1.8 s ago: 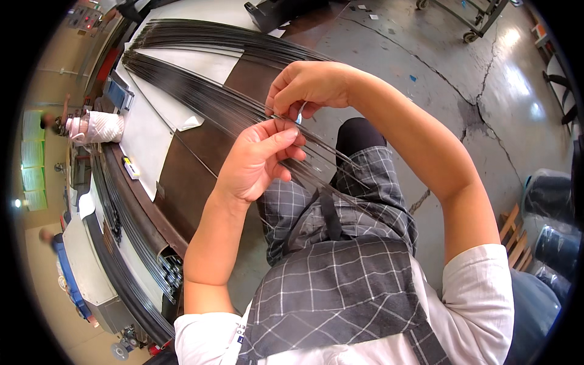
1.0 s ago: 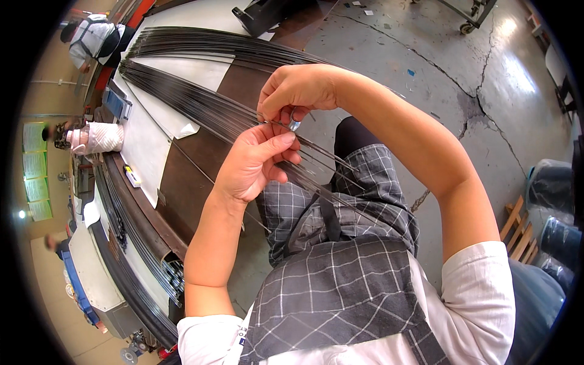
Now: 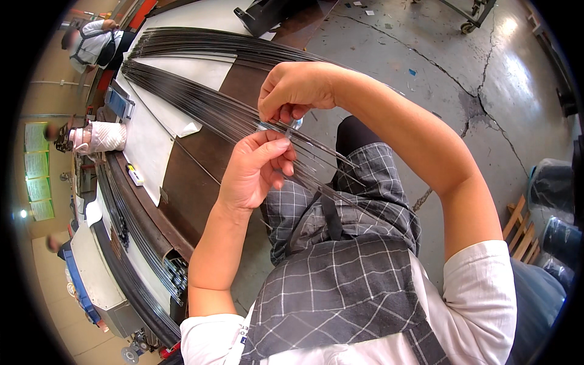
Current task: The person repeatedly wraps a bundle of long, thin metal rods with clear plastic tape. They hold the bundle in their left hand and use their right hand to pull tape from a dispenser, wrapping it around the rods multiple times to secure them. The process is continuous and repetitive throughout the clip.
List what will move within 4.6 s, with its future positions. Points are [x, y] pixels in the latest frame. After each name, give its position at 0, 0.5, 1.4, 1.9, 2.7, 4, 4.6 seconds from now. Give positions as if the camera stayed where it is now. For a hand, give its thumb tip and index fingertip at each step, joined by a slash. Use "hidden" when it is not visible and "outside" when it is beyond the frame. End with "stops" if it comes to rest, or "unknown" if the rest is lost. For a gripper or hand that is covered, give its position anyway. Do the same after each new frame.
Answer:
thin dark metal rod: [230, 103] [228, 104] [215, 85] [228, 68] hidden hidden hidden
piece of clear tape: [287, 136] [288, 136] [294, 113] [321, 87] hidden hidden hidden
piece of clear tape: hidden hidden hidden hidden [241, 11] [223, 37] [239, 135]
left hand: [278, 137]/[284, 144] [283, 139]/[287, 143] [289, 117]/[291, 114] [319, 83]/[322, 89] [237, 10]/[239, 10] [219, 37]/[214, 37] [220, 151]/[225, 147]
right hand: [262, 117]/[268, 117] [257, 121]/[266, 124] [258, 103]/[252, 106] [282, 85]/[277, 84] [281, 21]/[292, 15] outside [287, 121]/[298, 115]

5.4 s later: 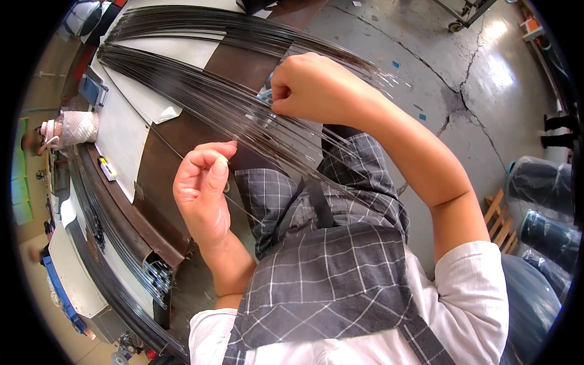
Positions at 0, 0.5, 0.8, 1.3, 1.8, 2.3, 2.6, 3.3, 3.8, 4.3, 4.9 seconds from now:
thin dark metal rod: hidden hidden hidden hidden [214, 81] [214, 80] [210, 91] [211, 90] [213, 91] [208, 98] [207, 100]
piece of clear tape: [235, 139] [233, 142] [233, 144] [233, 144] [232, 146] [234, 145] [273, 138] [281, 130] [284, 129] [278, 138] [278, 140]
left hand: [217, 163]/[221, 157] [218, 169]/[222, 163] [223, 171]/[227, 165] [229, 171]/[230, 167] [229, 173]/[229, 169] [234, 169]/[235, 164] [266, 143]/[273, 144] [273, 134]/[282, 133] [279, 131]/[283, 126] [247, 139]/[275, 147] [272, 144]/[274, 148]
right hand: [287, 104]/[291, 101] [280, 106]/[283, 97] [283, 103]/[289, 97] [288, 100]/[282, 95] [290, 103]/[289, 98] [278, 105]/[283, 95] [259, 109]/[266, 111] [248, 112]/[258, 113] [249, 110]/[260, 114] [243, 117]/[257, 116] [240, 119]/[255, 124]

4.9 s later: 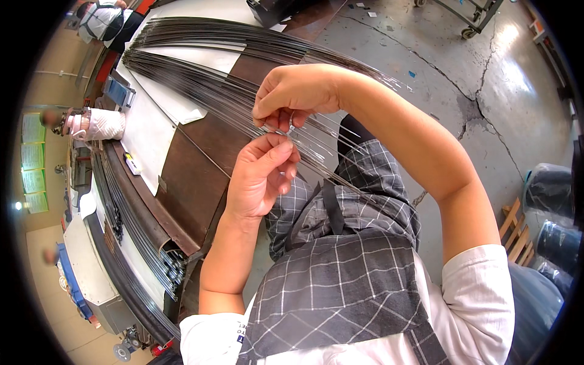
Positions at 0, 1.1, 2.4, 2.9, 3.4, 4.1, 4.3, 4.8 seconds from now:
thin dark metal rod: [228, 103] [211, 100] [252, 36] hidden hidden hidden hidden hidden
piece of clear tape: [289, 140] [297, 122] hidden hidden hidden hidden hidden hidden
piece of clear tape: hidden hidden hidden hidden [251, 6] [214, 52] [269, 103] [285, 117]
left hand: [283, 142]/[286, 147] [292, 120]/[292, 124] [202, 25]/[201, 27] [258, 2]/[259, 2] [248, 6]/[244, 8] [206, 56]/[210, 52] [254, 116]/[256, 116] [275, 140]/[271, 138]
right hand: [256, 120]/[270, 125] [253, 112]/[251, 112] [363, 63]/[363, 64] outside outside [268, 54]/[269, 51] [298, 113]/[298, 109] [302, 110]/[303, 107]

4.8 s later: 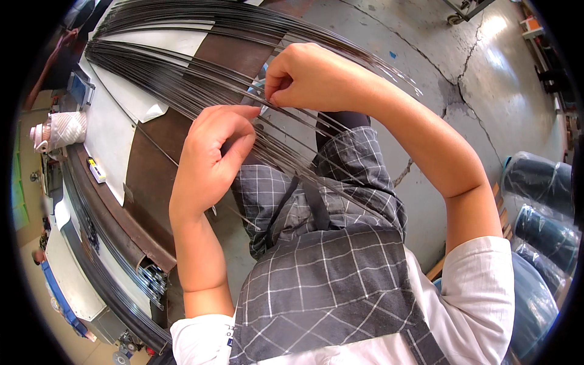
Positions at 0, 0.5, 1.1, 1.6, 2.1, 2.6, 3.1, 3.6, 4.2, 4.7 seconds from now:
piece of clear tape: [261, 109] [256, 116] [239, 99] [242, 104] [242, 98] [243, 102] [240, 99] [236, 132] [235, 150] [237, 155]
left hand: [249, 139]/[245, 136] [246, 148]/[240, 147] [237, 136]/[236, 137] [235, 139]/[232, 137] [238, 137]/[232, 138] [236, 140]/[233, 140] [235, 137]/[232, 138] [235, 172]/[230, 171] [235, 185]/[230, 185] [236, 189]/[232, 188]
right hand: [281, 98]/[283, 94] [282, 100]/[284, 96] [283, 95]/[281, 91] [279, 88]/[269, 87] [280, 85]/[270, 87] [282, 86]/[272, 87] [284, 86]/[277, 82] [339, 115]/[333, 105] [274, 123]/[274, 124] [276, 126]/[271, 120]

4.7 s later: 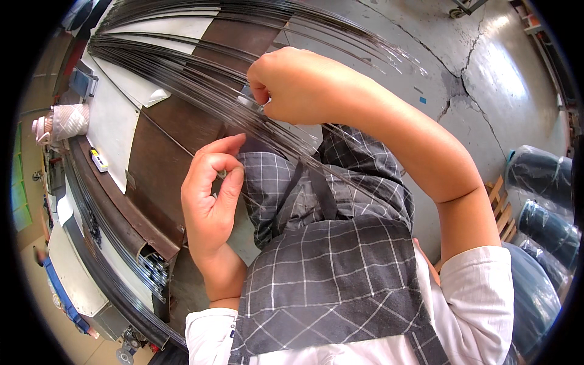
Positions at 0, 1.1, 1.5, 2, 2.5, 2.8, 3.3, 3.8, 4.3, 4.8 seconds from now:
bundle of thin dark metal rods: [193, 86] [193, 86] [194, 81] [187, 74] [195, 86] [187, 72] stops
left hand: [243, 168]/[238, 168] [230, 156]/[230, 157] [150, 81]/[156, 76] [138, 48]/[141, 49] [142, 77]/[147, 72] [195, 80]/[206, 72] [208, 92]/[214, 86] [196, 105]/[206, 98] [220, 105]/[228, 101] [221, 105]/[228, 103]
right hand: [284, 106]/[279, 101] [294, 111]/[290, 100] [289, 120]/[287, 107] [282, 124]/[275, 111] [331, 66]/[331, 63] [302, 71]/[306, 70] [273, 77]/[280, 71] [264, 79]/[274, 69] [265, 75]/[276, 72] [271, 66]/[273, 67]

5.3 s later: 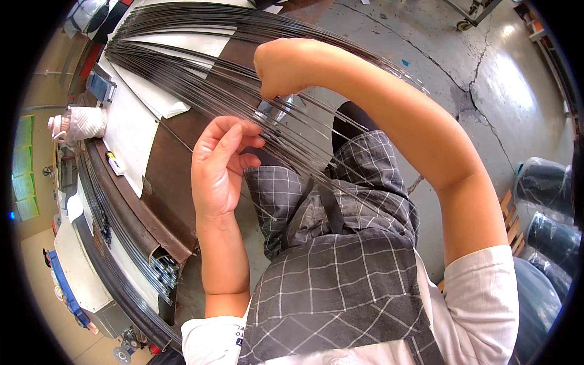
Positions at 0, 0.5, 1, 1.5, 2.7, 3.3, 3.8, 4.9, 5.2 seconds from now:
thin dark metal rod: hidden [220, 64] [219, 67] [219, 70] [214, 76] [214, 75] [212, 80] [178, 66] [180, 67]
piece of clear tape: hidden hidden hidden hidden [280, 113] [281, 111] [272, 115] [265, 116] [267, 116]
left hand: [234, 126]/[240, 125] [235, 130]/[240, 126] [235, 127]/[242, 127] [246, 123]/[253, 121] [275, 109]/[281, 113] [277, 109]/[280, 111] [240, 109]/[271, 115] [265, 118]/[265, 125] [265, 117]/[264, 123]
right hand: [276, 92]/[286, 91] [281, 83]/[289, 84] [275, 85]/[285, 86] [267, 90]/[275, 89] [241, 92]/[253, 92] [242, 91]/[252, 92] [241, 95]/[250, 94] [226, 102]/[231, 107] [228, 104]/[229, 103]

